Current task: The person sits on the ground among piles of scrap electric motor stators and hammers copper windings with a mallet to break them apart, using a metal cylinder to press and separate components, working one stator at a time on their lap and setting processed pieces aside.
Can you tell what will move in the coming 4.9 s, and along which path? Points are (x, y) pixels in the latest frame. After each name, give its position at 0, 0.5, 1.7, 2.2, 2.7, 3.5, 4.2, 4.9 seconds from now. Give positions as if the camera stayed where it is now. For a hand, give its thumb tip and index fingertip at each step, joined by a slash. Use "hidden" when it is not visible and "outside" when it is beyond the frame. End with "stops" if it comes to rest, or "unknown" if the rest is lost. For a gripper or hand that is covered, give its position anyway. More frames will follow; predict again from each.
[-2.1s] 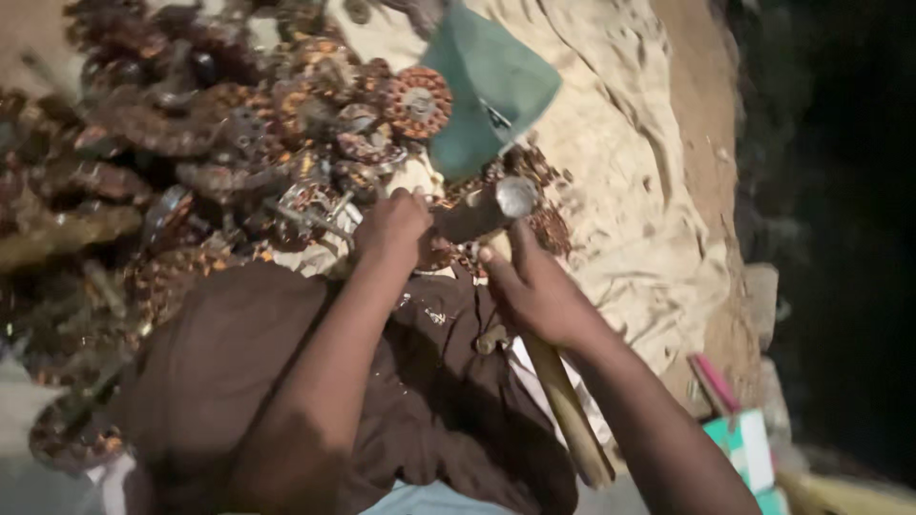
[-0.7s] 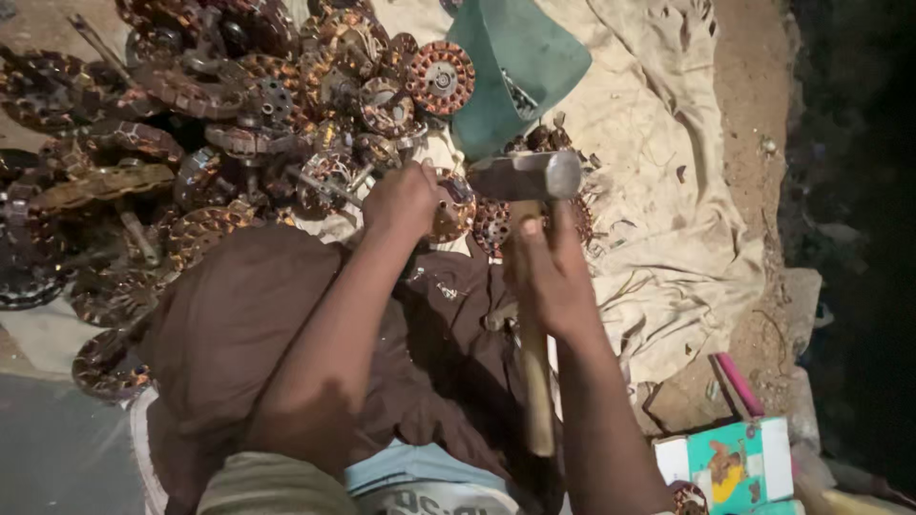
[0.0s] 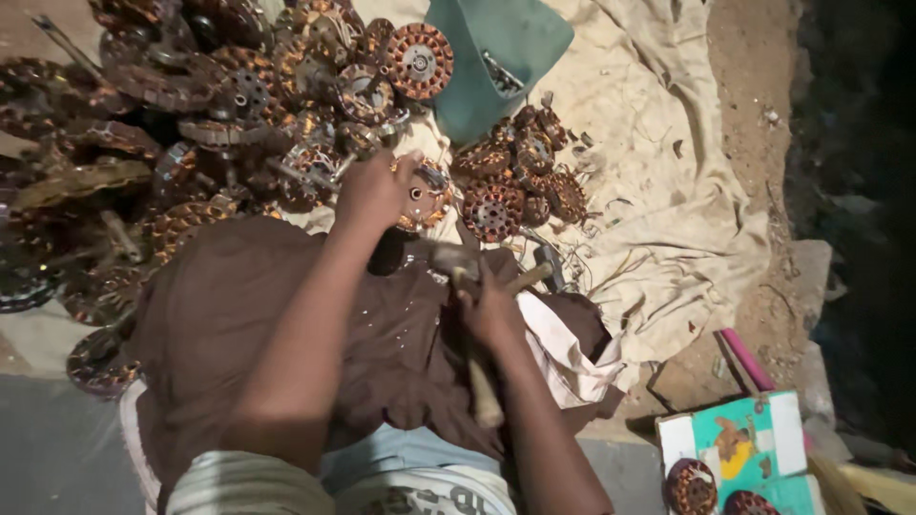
large wooden-handled hammer: (471, 322) (465, 291) (457, 305) stops
small brown copper-wound stator: (417, 196) (386, 313) (395, 308) (397, 296) (403, 309) (525, 200) (516, 175) (516, 175)
dark hollow metal cylinder: hidden hidden (410, 260) (410, 260) (410, 260) (410, 260) (401, 259) (441, 305)
short steel motor shaft: hidden hidden hidden hidden hidden hidden (379, 250) (406, 291)
left hand: (417, 154)/(393, 166) (362, 279)/(374, 295) (383, 278)/(375, 290) (363, 263)/(382, 273) (392, 274)/(384, 290) (344, 260)/(358, 254) (375, 269)/(383, 263) (358, 268)/(424, 292)
right hand: (467, 287)/(484, 258) (470, 325)/(477, 293) (416, 339)/(433, 345) (461, 292)/(483, 258) (450, 271)/(457, 266) (527, 250)/(510, 251) (401, 279)/(415, 248) (416, 328)/(425, 291)

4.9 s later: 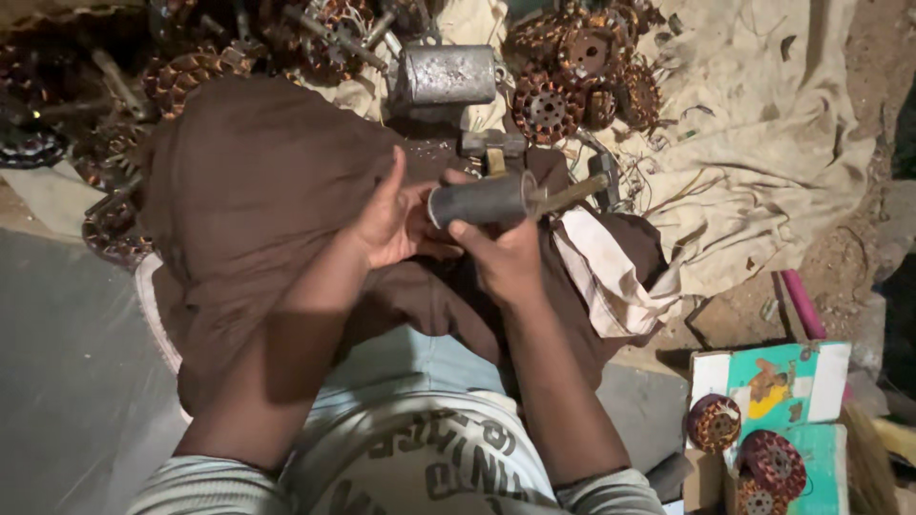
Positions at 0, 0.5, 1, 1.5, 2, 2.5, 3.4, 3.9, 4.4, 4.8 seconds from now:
dark hollow metal cylinder: (484, 202) (557, 199) (568, 215) (453, 196) (454, 200) (454, 200) (454, 200) (454, 200) (458, 159) (480, 62)
short steel motor shaft: (442, 189) (463, 227) (463, 253) (428, 213) (429, 252) (423, 234) (428, 229) hidden hidden hidden
left hand: (390, 154)/(462, 191) (438, 184)/(455, 191) (446, 202)/(459, 206) (425, 178)/(449, 192) (448, 179)/(449, 204) (420, 157)/(423, 189) (420, 165)/(422, 201) (447, 177)/(436, 172) (451, 175)/(440, 171) (444, 186)/(437, 185)
right hand: (453, 226)/(466, 185) (527, 220)/(546, 187) (531, 223)/(553, 204) (423, 224)/(445, 212) (437, 210)/(451, 226) (578, 142)/(565, 129) (428, 253)/(422, 250) (550, 28)/(559, 14) (453, 174)/(470, 129) (451, 84)/(486, 33)

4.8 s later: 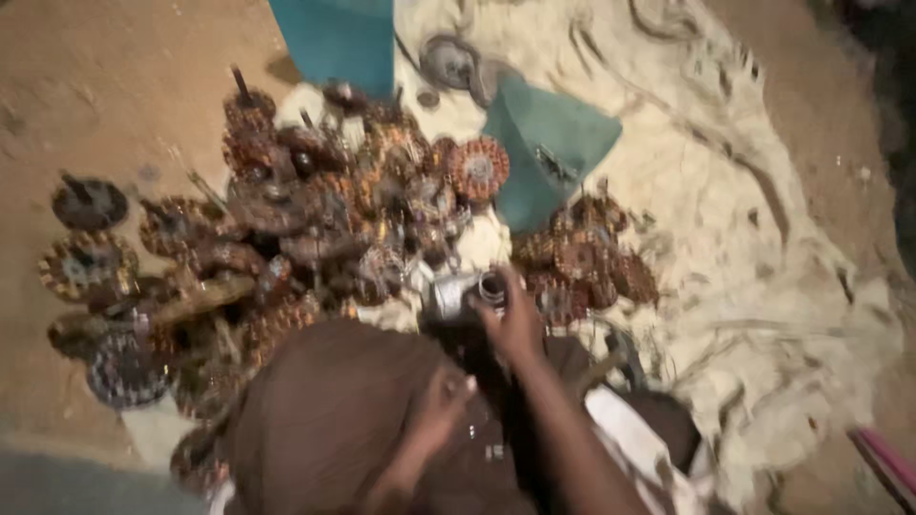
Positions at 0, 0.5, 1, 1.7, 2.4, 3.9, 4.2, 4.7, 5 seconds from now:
copper-wound stator with silver center: hidden (378, 274) (378, 274) (383, 277) (392, 307) (470, 288) stops
steel motor shaft: hidden (393, 280) (393, 280) (407, 271) (408, 273) hidden (465, 269) (464, 270) (465, 277)
left hand: (476, 380)/(469, 378) (472, 389)/(464, 389) (463, 362)/(451, 352) (399, 298)/(399, 293) (377, 276)/(373, 279) (471, 271)/(444, 217) (492, 290)/(453, 232) (479, 275)/(441, 232) (460, 244)/(435, 241)
right hand: (473, 300)/(495, 262) (474, 311)/(493, 267) (527, 348)/(563, 300) (512, 364)/(533, 336) (511, 362)/(529, 340) (491, 362)/(530, 327) (494, 366)/(531, 332) (473, 291)/(475, 274) (497, 309)/(515, 275)

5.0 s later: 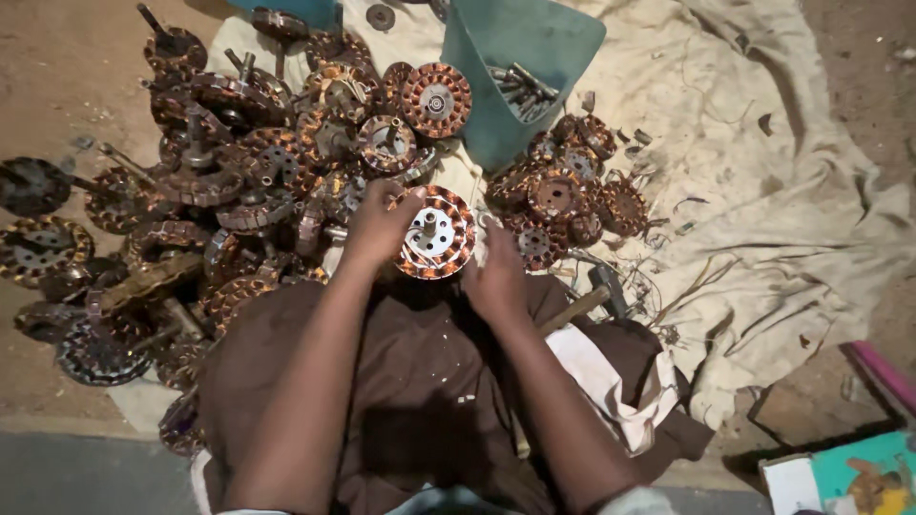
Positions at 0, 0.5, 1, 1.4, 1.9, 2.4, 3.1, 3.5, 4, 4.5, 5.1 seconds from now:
large wooden-handled hammer: (501, 360) (516, 349) (606, 344) (481, 380) (525, 324) (506, 360) (593, 307) (442, 359) (477, 375) (577, 340) (458, 366)
copper-wound stator with silver center: (431, 232) (445, 222) (456, 226) (456, 218) (454, 218) (458, 211) (465, 219) (463, 218) (462, 217) (468, 219) (469, 221)
steel motor shaft: (428, 225) (441, 215) (459, 222) (456, 213) hidden hidden (467, 214) (466, 214) (466, 213) (469, 213) hidden
left hand: (418, 190)/(396, 187) (427, 185)/(398, 168) (439, 186)/(421, 196) (429, 176)/(417, 187) (438, 181)/(427, 193) (438, 186)/(434, 196) (434, 180)/(433, 198) (438, 189)/(438, 196) (430, 184)/(433, 188) (434, 187)/(438, 196) (433, 180)/(436, 191)
right hand: (468, 254)/(486, 216) (492, 308)/(505, 278) (657, 307)/(659, 187) (506, 241)/(508, 215) (549, 208)/(559, 195) (509, 277)/(518, 231) (622, 245)/(631, 197) (503, 251)/(523, 183) (509, 297)/(521, 239) (550, 266)/(572, 195) (512, 280)/(539, 227)

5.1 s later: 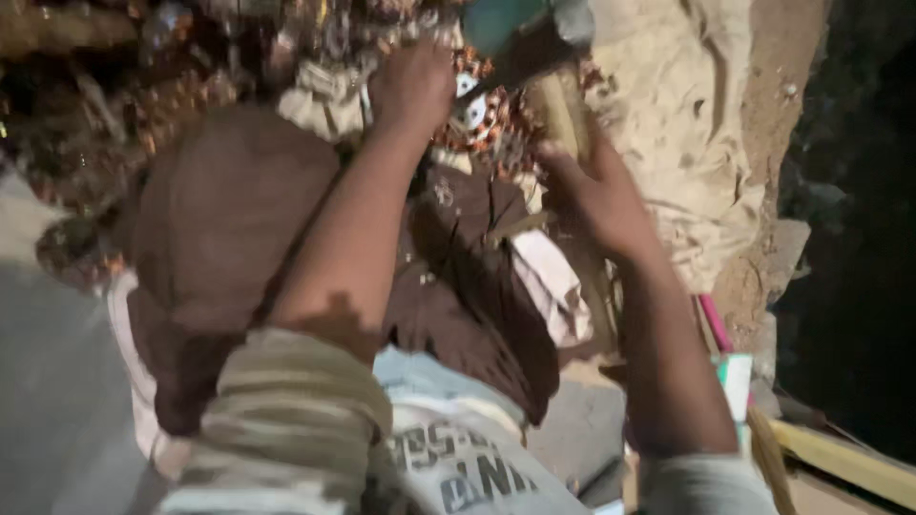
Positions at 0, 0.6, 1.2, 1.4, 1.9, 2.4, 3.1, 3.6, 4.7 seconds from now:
large wooden-handled hammer: (578, 164) (536, 201) (534, 245) (460, 239) (451, 231) (440, 246) stops
copper-wound stator with silver center: (465, 100) (462, 109) (457, 120) (455, 119) (441, 120) (428, 174) (404, 178) (402, 183) (411, 198)
left hand: (445, 38)/(436, 56) (448, 63)/(434, 69) (444, 56)/(428, 91) (440, 56)/(429, 77) (402, 67)/(402, 88) (390, 158)/(394, 155) (380, 170)/(380, 150) (372, 163)/(377, 145) (386, 174)/(394, 163)
right hand: (546, 145)/(583, 99) (528, 177)/(539, 129) (515, 215)/(532, 197) (448, 219)/(475, 180) (425, 231)/(446, 204) (435, 225)/(455, 196) (427, 198)/(424, 192) (470, 197)/(479, 166) (492, 198)/(539, 158)

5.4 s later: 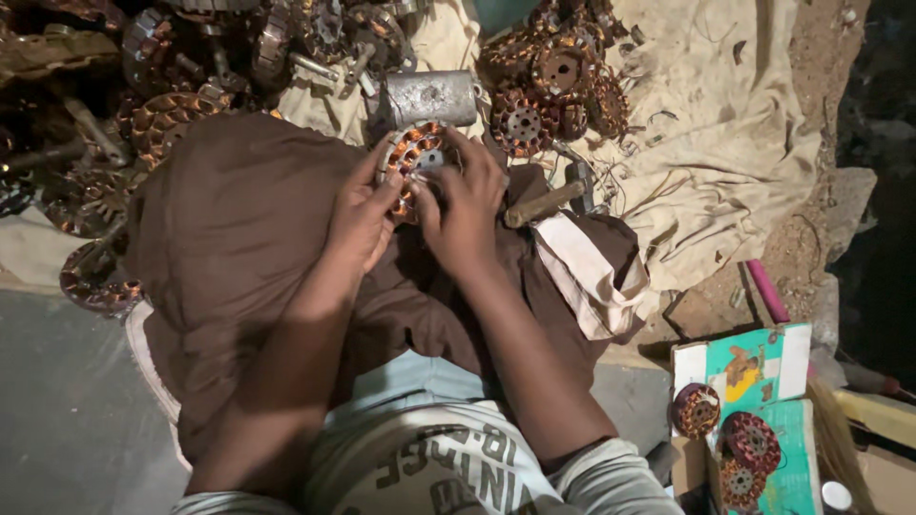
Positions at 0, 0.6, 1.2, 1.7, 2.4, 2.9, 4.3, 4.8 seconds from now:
dark hollow metal cylinder: hidden hidden hidden hidden (469, 161) hidden (444, 164) (614, 169)
copper-wound stator with silver center: (424, 169) (420, 163) (418, 167) (423, 174) (412, 168) (428, 171) (631, 12) (631, 12)
left hand: (399, 176)/(395, 137) (382, 165)/(393, 144) (375, 163)/(387, 136) (377, 166)/(394, 141) (376, 164)/(378, 135) (389, 167)/(399, 149) (384, 206)/(348, 156) (413, 215)/(431, 231)
right hand: (419, 190)/(429, 176) (419, 209)/(425, 182) (496, 170)/(538, 143) (459, 197)/(465, 184) (489, 172)/(491, 167) (457, 195)/(450, 187) (443, 181)/(429, 151) (608, 190)/(605, 152)

